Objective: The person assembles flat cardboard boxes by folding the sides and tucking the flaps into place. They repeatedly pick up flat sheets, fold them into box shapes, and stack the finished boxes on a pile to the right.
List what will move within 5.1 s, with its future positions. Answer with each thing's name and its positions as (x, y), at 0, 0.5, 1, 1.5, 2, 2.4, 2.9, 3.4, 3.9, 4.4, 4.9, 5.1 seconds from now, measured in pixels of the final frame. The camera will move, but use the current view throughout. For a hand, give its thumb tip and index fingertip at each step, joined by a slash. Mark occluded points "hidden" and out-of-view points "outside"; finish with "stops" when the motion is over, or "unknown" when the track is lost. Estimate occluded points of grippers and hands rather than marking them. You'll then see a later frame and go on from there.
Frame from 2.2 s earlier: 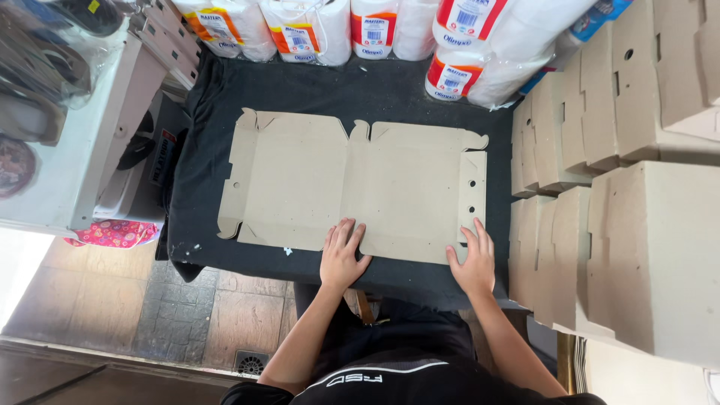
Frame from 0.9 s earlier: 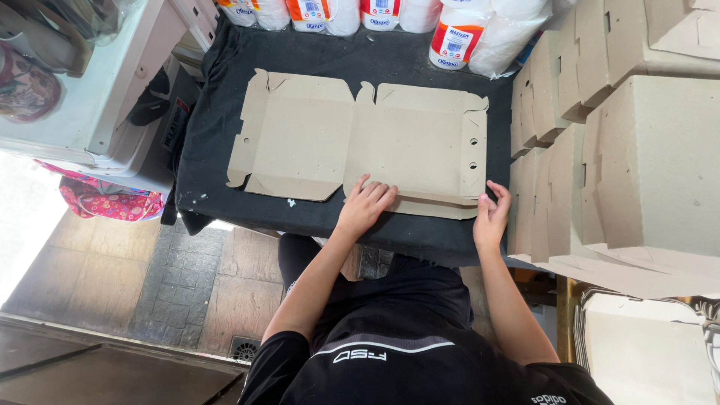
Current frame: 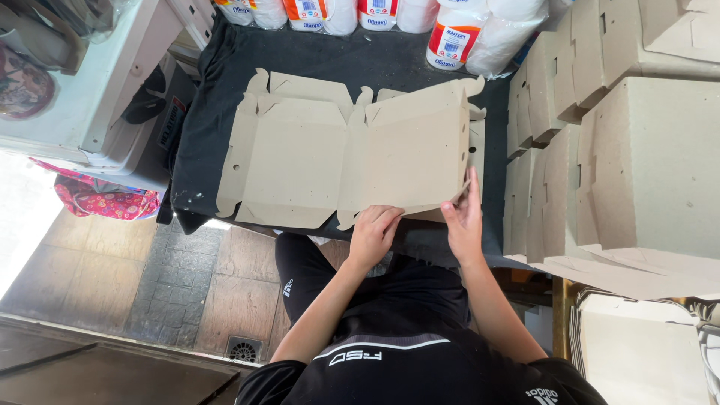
brown cardboard pizza box blank: (354, 161) (353, 162) (345, 174) (346, 183) (335, 189) (333, 189) (332, 191) (333, 189) (333, 183) (334, 181) (329, 181) (324, 175)
left hand: (399, 217)/(403, 212) (394, 221)/(400, 212) (405, 220)/(409, 214) (390, 233)/(388, 233) (362, 248)/(365, 251) (362, 247)/(363, 249) (365, 246)/(365, 248) (363, 244)/(364, 241) (338, 254)/(335, 239) (312, 249)/(285, 233) (311, 235)/(302, 230) (312, 233)/(293, 221)
right hand: (446, 201)/(476, 169) (437, 209)/(441, 185) (444, 198)/(453, 195) (478, 161)/(468, 151) (433, 109)/(419, 119) (427, 124)/(421, 120) (419, 147)/(416, 128) (430, 130)/(429, 120) (451, 146)/(457, 136) (451, 183)/(457, 173) (449, 182)/(449, 168) (441, 187)/(442, 174)

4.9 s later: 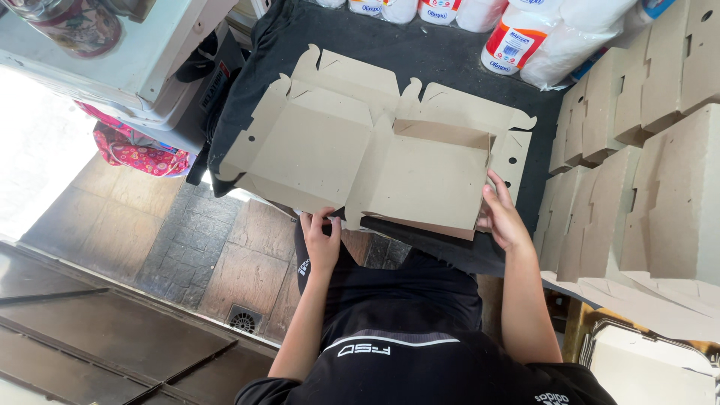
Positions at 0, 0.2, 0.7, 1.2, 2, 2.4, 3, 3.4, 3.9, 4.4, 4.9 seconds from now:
brown cardboard pizza box blank: (366, 166) (362, 160) (349, 151) (354, 139) (372, 143) (372, 144) (374, 148) (377, 146) (384, 140) (386, 159) (391, 166)
left hand: (339, 217)/(332, 210) (342, 216)/(326, 200) (339, 179)/(326, 167) (353, 177)/(340, 161) (371, 204)/(367, 181) (364, 204)/(369, 187) (325, 174)/(314, 175) (345, 180)/(309, 158) (314, 161)/(317, 154) (312, 152)/(316, 143) (338, 151)/(342, 143)
right hand: (488, 186)/(488, 173) (478, 191)/(479, 178) (467, 193)/(455, 181) (465, 193)/(455, 182) (475, 189)/(464, 185) (475, 186)/(461, 189) (482, 194)/(475, 183) (461, 211)/(483, 183) (517, 178)/(493, 170) (483, 164)/(487, 156) (445, 153)/(440, 147)

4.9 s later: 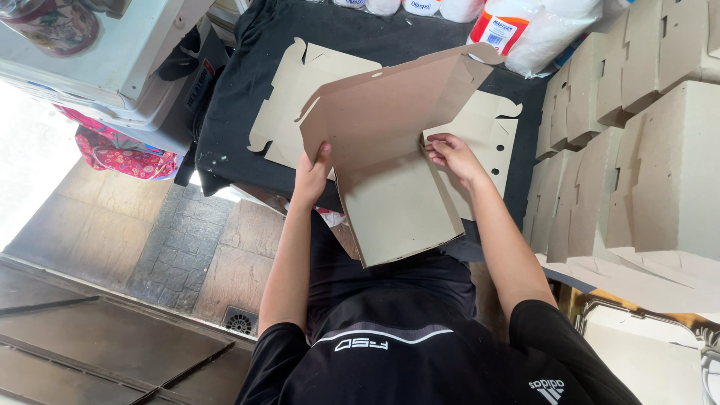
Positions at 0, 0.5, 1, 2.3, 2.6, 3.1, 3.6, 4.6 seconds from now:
brown cardboard pizza box blank: (380, 158) (383, 157) (382, 160) (386, 158) (388, 158) (386, 162) (386, 171) (385, 173)
left hand: (326, 143)/(331, 135) (330, 144)/(334, 137) (330, 147)/(334, 140) (321, 134)/(313, 102) (325, 133)/(316, 101) (316, 123)/(307, 94) (315, 111)/(304, 86) (323, 115)/(310, 88)
right hand: (434, 143)/(428, 137) (422, 139)/(423, 133) (430, 155)/(428, 145) (517, 105)/(501, 81) (487, 104)/(480, 92) (460, 123)/(477, 96) (461, 137)/(453, 110) (469, 151)/(462, 124)

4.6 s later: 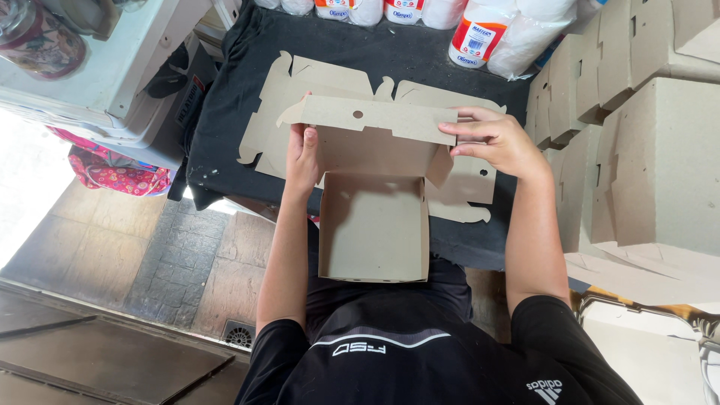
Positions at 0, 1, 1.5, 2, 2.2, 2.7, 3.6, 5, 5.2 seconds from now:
brown cardboard pizza box blank: (375, 177) (379, 186) (388, 199) (394, 198) (393, 198) (396, 200) (388, 190) (407, 167) (404, 169)
left hand: (311, 122)/(298, 97) (330, 153)/(315, 122) (381, 171)/(366, 127) (390, 171)/(380, 124) (391, 171)/(378, 124) (392, 171)/(373, 122) (340, 165)/(328, 132) (347, 206)/(357, 167) (340, 210)/(358, 189)
right hand: (456, 152)/(447, 126) (463, 111)/(432, 104) (375, 149)/(353, 131) (407, 148)/(398, 148) (394, 153)/(388, 146) (382, 156)/(372, 136) (467, 179)/(466, 132) (466, 197)/(464, 161) (463, 192)/(459, 171)

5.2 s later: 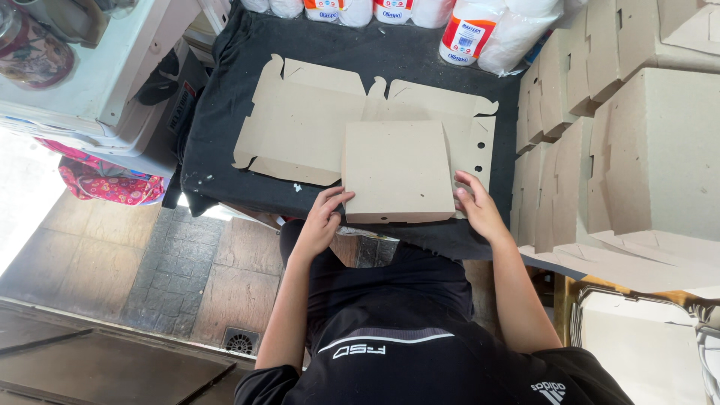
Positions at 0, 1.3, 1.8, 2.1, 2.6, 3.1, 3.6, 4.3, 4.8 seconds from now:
brown cardboard pizza box blank: (398, 171) (412, 151) (541, 155) (642, 181) outside outside (714, 129) stops
brown cardboard pizza box blank: (360, 113) (360, 113) (360, 113) (360, 113) (360, 113) (360, 113) (360, 113) (360, 113) (408, 131)
left hand: (336, 214)/(353, 192) (344, 204)/(327, 169) (410, 155)/(410, 111) (512, 134)/(518, 90) (627, 126)/(649, 78) (656, 221)/(701, 185) (587, 221)/(618, 202) (415, 213)/(425, 194) (418, 209)/(424, 198)
right hand: (457, 191)/(453, 170) (460, 237)/(494, 170) (524, 292)/(620, 263) (573, 306)/(684, 304) (635, 272)/outside (660, 258)/outside (602, 258)/(613, 240) (486, 213)/(497, 201) (476, 201)/(476, 186)

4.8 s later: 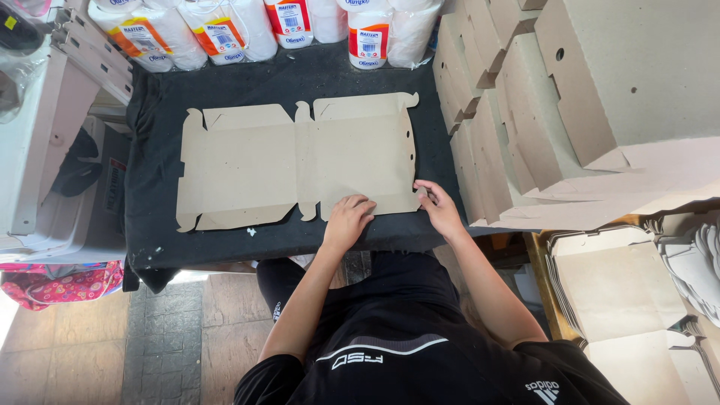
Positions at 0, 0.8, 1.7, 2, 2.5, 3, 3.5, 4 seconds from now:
brown cardboard pizza box blank: (305, 163) (298, 180) (286, 201) (285, 203) (281, 203) (284, 200) (290, 185) (295, 185)
left hand: (371, 217)/(374, 205) (366, 216)/(364, 218) (330, 242)/(332, 239) (329, 244)/(332, 241) (324, 241)/(328, 236) (325, 245)/(324, 243) (324, 223)/(327, 220) (326, 219)/(331, 214)
right hand: (420, 194)/(416, 179) (405, 193)/(407, 196) (401, 121)/(385, 127) (387, 121)/(379, 122) (374, 146)/(371, 132) (386, 138)/(381, 137) (372, 199)/(365, 184) (349, 217)/(343, 204)

